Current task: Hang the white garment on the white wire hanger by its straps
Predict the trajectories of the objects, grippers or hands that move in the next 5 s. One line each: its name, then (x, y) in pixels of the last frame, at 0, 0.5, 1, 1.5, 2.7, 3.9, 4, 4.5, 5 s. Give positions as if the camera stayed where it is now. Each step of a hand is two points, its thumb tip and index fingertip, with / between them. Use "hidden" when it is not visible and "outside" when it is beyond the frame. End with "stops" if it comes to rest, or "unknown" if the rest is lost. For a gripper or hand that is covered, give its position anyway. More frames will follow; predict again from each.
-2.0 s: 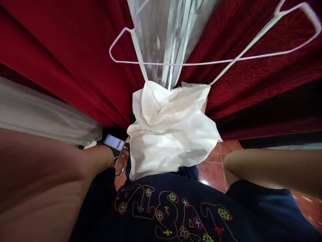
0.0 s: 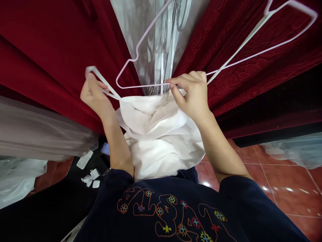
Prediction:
white strappy garment: (161, 134) (165, 137) (170, 135) (170, 136) (162, 136) (164, 135) (164, 135) (172, 133) (168, 134)
pale pinkish-white wire hanger: (201, 40) (159, 46) (159, 46) (161, 44) (188, 44) (186, 42) (187, 41) (189, 41) (196, 37)
left hand: (80, 71)/(101, 89) (154, 88)/(159, 83) (144, 81)/(150, 89) (144, 82)/(150, 90) (117, 101)/(109, 86) (113, 84)/(128, 90) (112, 84)/(128, 90) (110, 86)/(124, 92) (115, 85)/(131, 89)
right hand: (170, 87)/(163, 85) (170, 97)/(167, 79) (203, 69)/(198, 79) (233, 52)/(225, 43) (196, 87)/(180, 89) (197, 87)/(193, 82) (206, 84)/(206, 80) (261, 42)/(272, 36) unknown

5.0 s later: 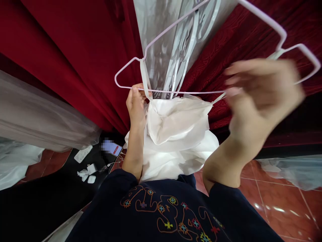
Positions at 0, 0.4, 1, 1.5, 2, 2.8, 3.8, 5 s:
white strappy garment: (175, 136) (171, 137) (168, 141) (176, 138) (178, 136) (177, 140) (168, 139) (176, 137)
pale pinkish-white wire hanger: (209, 48) (197, 50) (195, 53) (193, 53) (192, 49) (199, 50) (201, 49) (198, 52)
left hand: (132, 83)/(145, 89) (152, 81)/(159, 92) (136, 78)/(150, 90) (149, 75)/(154, 96) (147, 72)/(151, 96) (154, 93)/(152, 85) (122, 59)/(129, 62) (116, 54)/(117, 59)

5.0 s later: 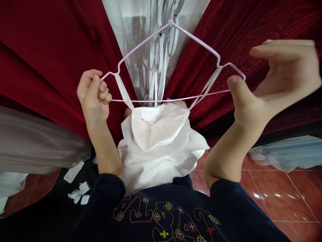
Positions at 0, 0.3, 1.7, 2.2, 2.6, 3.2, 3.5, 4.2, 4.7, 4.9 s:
white strappy garment: (160, 143) (158, 145) (156, 146) (161, 145) (163, 144) (166, 142) (172, 140) (159, 145) (162, 145) (162, 144)
pale pinkish-white wire hanger: (170, 66) (169, 66) (168, 67) (156, 65) (158, 64) (163, 63) (164, 64) (174, 61) stops
left hand: (97, 72)/(98, 77) (95, 75)/(99, 79) (121, 96)/(119, 92) (134, 94)/(141, 99) (132, 90)/(136, 94) (134, 91)/(137, 92) (133, 90)/(137, 91) (126, 124)/(107, 96) unknown
right hand: (225, 84)/(244, 56) (163, 109)/(157, 105) (158, 106)/(157, 108) (174, 98)/(171, 95) (193, 88)/(191, 87) (231, 66)/(232, 49) (205, 67)/(198, 50) (191, 88)/(200, 60) (182, 108)/(205, 56) (183, 109)/(211, 60)

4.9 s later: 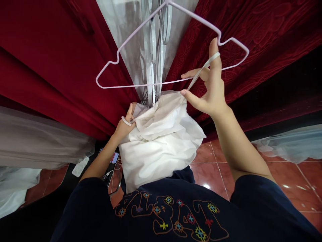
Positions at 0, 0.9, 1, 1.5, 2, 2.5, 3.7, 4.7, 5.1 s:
pale pinkish-white wire hanger: (170, 49) (155, 52) (155, 52) (155, 54) (163, 51) (165, 53) (158, 53) (166, 53) (165, 55)
left hand: (135, 123)/(130, 103) (123, 108)/(127, 100) (123, 107)/(122, 97) (115, 115)/(115, 106) (103, 99)/(98, 99) (110, 71)/(106, 64) (68, 72)/(81, 76) (82, 87)/(105, 90) (132, 106)/(132, 104)
right hand: (180, 101)/(208, 44) (176, 104)/(174, 102) (172, 104)/(172, 102) (199, 80)/(192, 68) (172, 85)/(166, 82) (175, 93)/(166, 87) (219, 59)/(224, 62) (158, 101)/(151, 97) (156, 103)/(149, 98)

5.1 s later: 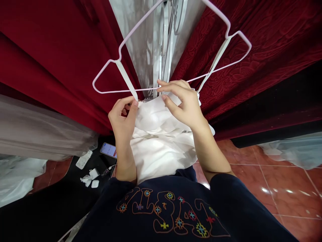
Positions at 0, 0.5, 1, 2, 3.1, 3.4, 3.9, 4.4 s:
pale pinkish-white wire hanger: (175, 47) (178, 47) (185, 45) (158, 48) (167, 49) (183, 47) (180, 48) (175, 48)
left hand: (138, 101)/(137, 99) (144, 102)/(138, 94) (58, 97)/(81, 82) (119, 89)/(131, 96) (122, 88)/(126, 90) (100, 98)/(95, 94) (104, 91)/(89, 74) (112, 72)/(111, 53)
right hand: (162, 99)/(156, 94) (166, 99)/(156, 91) (168, 99)/(158, 91) (210, 69)/(208, 71) (188, 84)/(191, 61) (214, 76)/(222, 45) (200, 80)/(212, 50) (188, 90)/(199, 61)

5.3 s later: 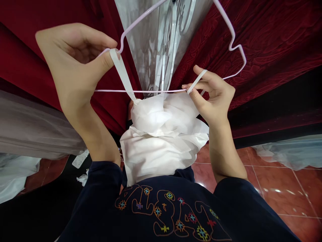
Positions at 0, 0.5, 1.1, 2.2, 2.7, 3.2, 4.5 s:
pale pinkish-white wire hanger: (177, 47) (185, 42) (181, 43) (183, 43) (184, 45) (173, 45) (184, 42)
left hand: (118, 54)/(114, 42) (90, 74)/(97, 77) (90, 74)/(98, 75) (145, 98)/(145, 99) (94, 84)/(98, 76) (119, 77)/(135, 89) (127, 86)/(132, 85)
right hand: (188, 92)/(195, 68) (194, 97)/(219, 66) (220, 79)/(239, 56) (166, 100)/(161, 89) (168, 95)/(160, 87) (229, 69)/(227, 64) (199, 79)/(204, 68)

